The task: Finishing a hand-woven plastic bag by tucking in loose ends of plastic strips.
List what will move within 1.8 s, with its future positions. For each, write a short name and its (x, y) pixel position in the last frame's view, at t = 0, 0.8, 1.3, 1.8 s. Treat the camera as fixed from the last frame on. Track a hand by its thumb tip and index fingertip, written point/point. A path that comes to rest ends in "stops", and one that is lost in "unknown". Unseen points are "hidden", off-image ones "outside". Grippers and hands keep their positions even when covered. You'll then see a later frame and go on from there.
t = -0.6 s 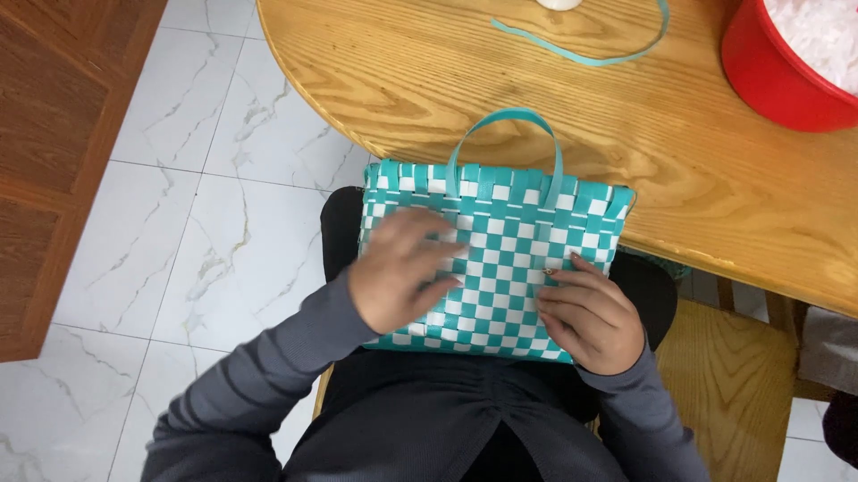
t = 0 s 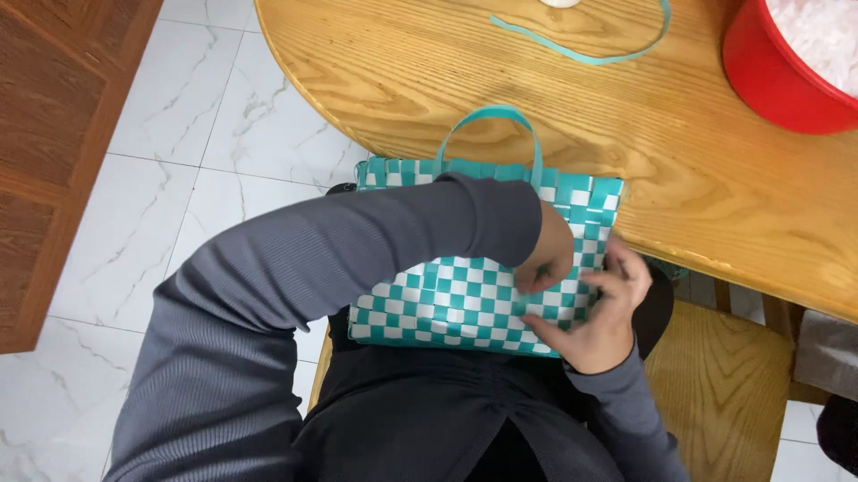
left hand: (527, 291)/(529, 291) (526, 275)/(526, 278) (529, 277)/(525, 269) (510, 280)/(512, 279)
right hand: (526, 308)/(585, 279) (519, 318)/(602, 234) stops

